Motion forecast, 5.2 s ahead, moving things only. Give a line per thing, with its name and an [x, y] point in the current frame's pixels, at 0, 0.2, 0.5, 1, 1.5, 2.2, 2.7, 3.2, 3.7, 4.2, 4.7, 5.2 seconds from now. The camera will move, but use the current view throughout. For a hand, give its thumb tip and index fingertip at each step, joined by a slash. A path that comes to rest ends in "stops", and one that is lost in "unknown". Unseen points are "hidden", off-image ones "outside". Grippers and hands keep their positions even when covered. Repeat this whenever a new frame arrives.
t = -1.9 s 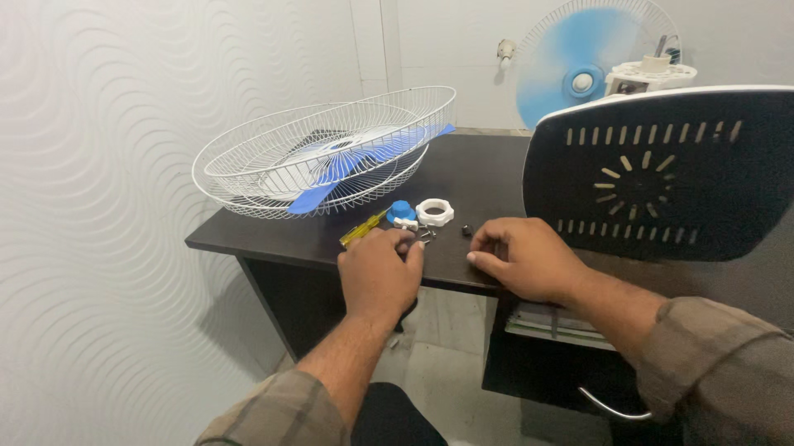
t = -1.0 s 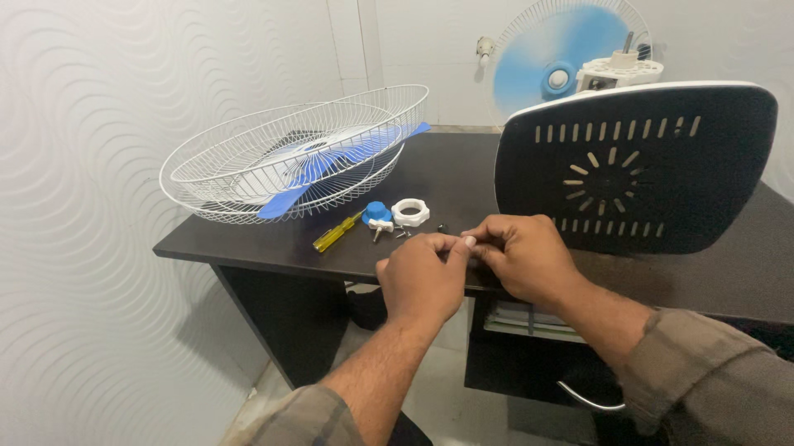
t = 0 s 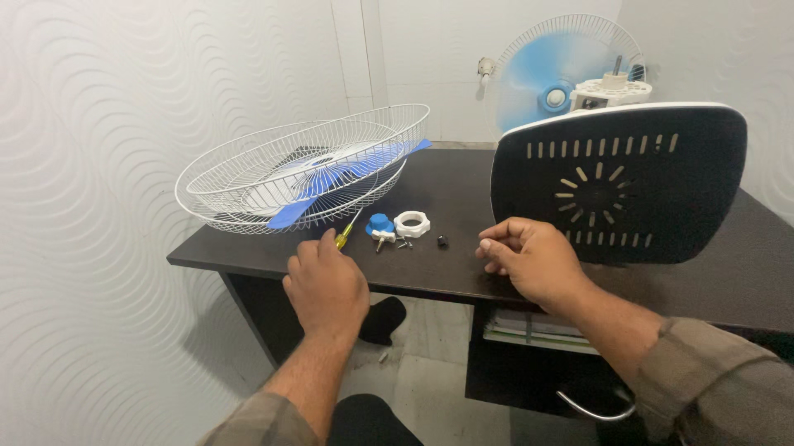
yellow-handled screwdriver: [346, 232] [380, 228] [463, 223] [581, 205] [581, 225] [481, 200] [477, 193] [479, 198] [504, 205] [593, 227] [569, 193] [600, 144]
table fan body with black vented base: [610, 182] [610, 182] [610, 182] [610, 182] [610, 182] [611, 169] [595, 163] [585, 163] stops
small metal screw: [480, 242] [492, 242] [529, 252] [646, 208] [675, 246] hidden hidden hidden hidden [638, 242] [652, 188] [672, 130]
left hand: [343, 259]/[329, 233] [379, 243]/[367, 227] [466, 231]/[452, 236] [572, 212]/[567, 233] [572, 238]/[574, 250] [517, 214]/[483, 211] [506, 204]/[478, 200] [507, 208]/[479, 205] [524, 217]/[497, 214] [594, 237]/[592, 248] [578, 202]/[571, 200] [591, 158]/[589, 146]
right hand: [485, 243]/[479, 240] [498, 252]/[495, 249] [535, 260]/[533, 258] [644, 213]/[647, 215] [671, 254]/[682, 252] [708, 219]/[700, 224] [688, 212]/[680, 220] [683, 216]/[677, 224] [665, 228]/[666, 238] [646, 241]/[642, 245] [651, 190]/[651, 188] [672, 144]/[668, 137]

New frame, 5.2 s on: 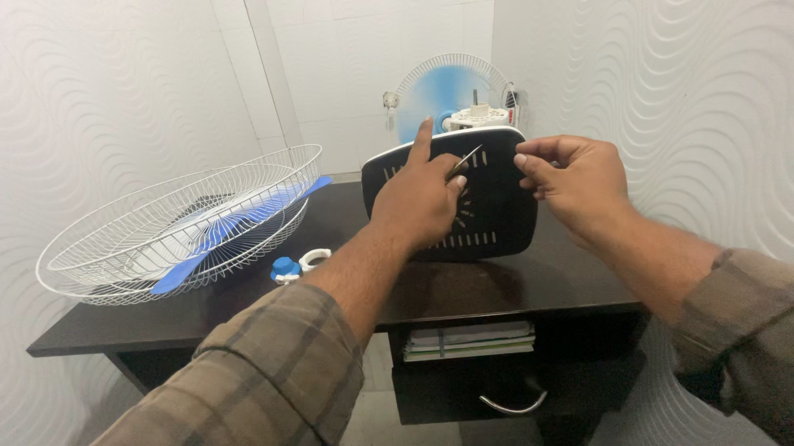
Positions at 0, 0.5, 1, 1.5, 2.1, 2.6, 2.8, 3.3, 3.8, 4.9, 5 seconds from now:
yellow-handled screwdriver: [454, 171] [465, 183] [466, 182] [463, 182] [469, 162] [506, 184] [509, 183] [514, 187] [514, 186] [520, 194] [520, 194]
left hand: [460, 181]/[459, 170] [466, 197]/[468, 193] [466, 197]/[468, 193] [466, 195]/[467, 191] [474, 174]/[471, 162] [511, 196]/[506, 194] [514, 202]/[523, 189] [518, 202]/[522, 186] [515, 191]/[525, 187] [521, 171]/[547, 184] [523, 172]/[545, 183]
right hand: [519, 162]/[517, 156] [522, 160]/[525, 154] [531, 155]/[531, 157] [527, 155]/[548, 140] [524, 158]/[523, 152] [523, 158]/[520, 149] [522, 159]/[520, 153] [526, 159]/[522, 149] [521, 161]/[518, 150] [538, 152]/[529, 176] [527, 156]/[521, 185]

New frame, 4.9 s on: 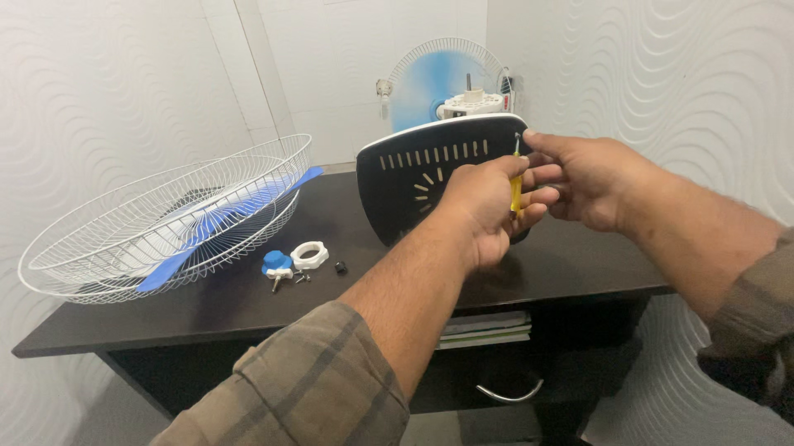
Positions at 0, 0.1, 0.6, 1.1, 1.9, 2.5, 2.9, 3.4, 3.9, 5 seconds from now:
left hand: [517, 158]/[544, 171] [520, 159]/[542, 169] [504, 156]/[528, 172] [523, 170]/[536, 180] [501, 166]/[532, 185] [529, 166]/[540, 184] [514, 158]/[538, 190] [518, 167]/[533, 183] [526, 168]/[532, 187] [519, 165]/[528, 186]
right hand: [534, 138]/[525, 163] [523, 142]/[518, 172] [512, 142]/[508, 160] [523, 139]/[513, 163] [514, 140]/[510, 161] [525, 137]/[511, 162] [519, 142]/[515, 163] [520, 140]/[505, 159] [518, 142]/[517, 161] [520, 141]/[505, 159]

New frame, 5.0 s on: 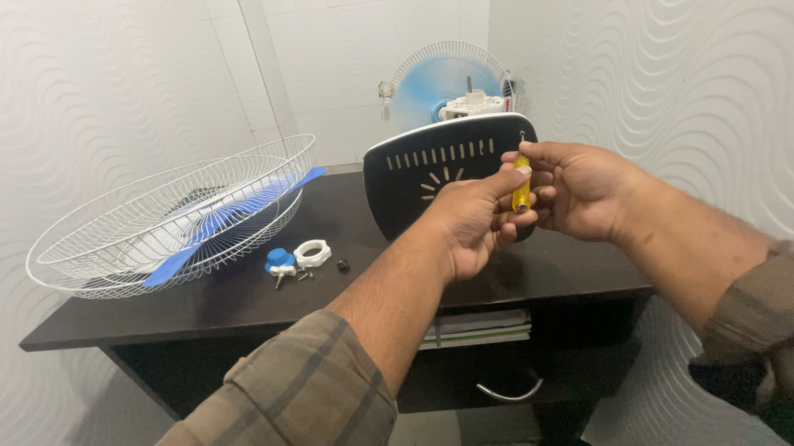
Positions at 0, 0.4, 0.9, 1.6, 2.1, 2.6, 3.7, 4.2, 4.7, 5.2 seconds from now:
yellow-handled screwdriver: [522, 176] [521, 177] [526, 174] [520, 167] [540, 183] [537, 175] stops
left hand: [522, 168]/[531, 189] [535, 172]/[533, 191] [514, 165]/[543, 185] [534, 170]/[526, 189] [523, 164]/[539, 189] [538, 173]/[554, 195] [537, 170]/[544, 196] [533, 176]/[550, 193] stops
right hand: [523, 143]/[508, 162] [521, 145]/[520, 163] [527, 142]/[515, 160] [519, 143]/[520, 162] [531, 144]/[520, 157] [533, 142]/[515, 158] [528, 141]/[522, 156] [526, 141]/[524, 160] [526, 144]/[521, 157] [532, 141]/[518, 158]

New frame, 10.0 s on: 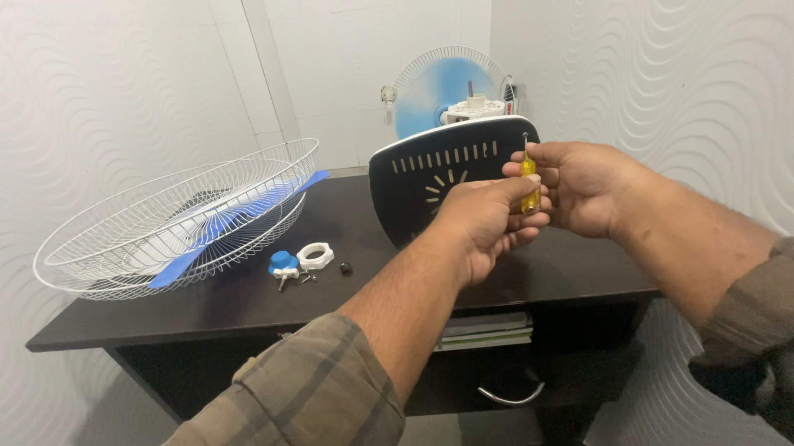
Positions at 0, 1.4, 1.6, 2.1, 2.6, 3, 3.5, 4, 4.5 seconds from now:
right hand: [533, 145]/[515, 163] [524, 145]/[520, 164] [525, 145]/[521, 163] [532, 145]/[530, 169] [543, 140]/[533, 153] [541, 139]/[523, 158] [531, 140]/[531, 156] stops

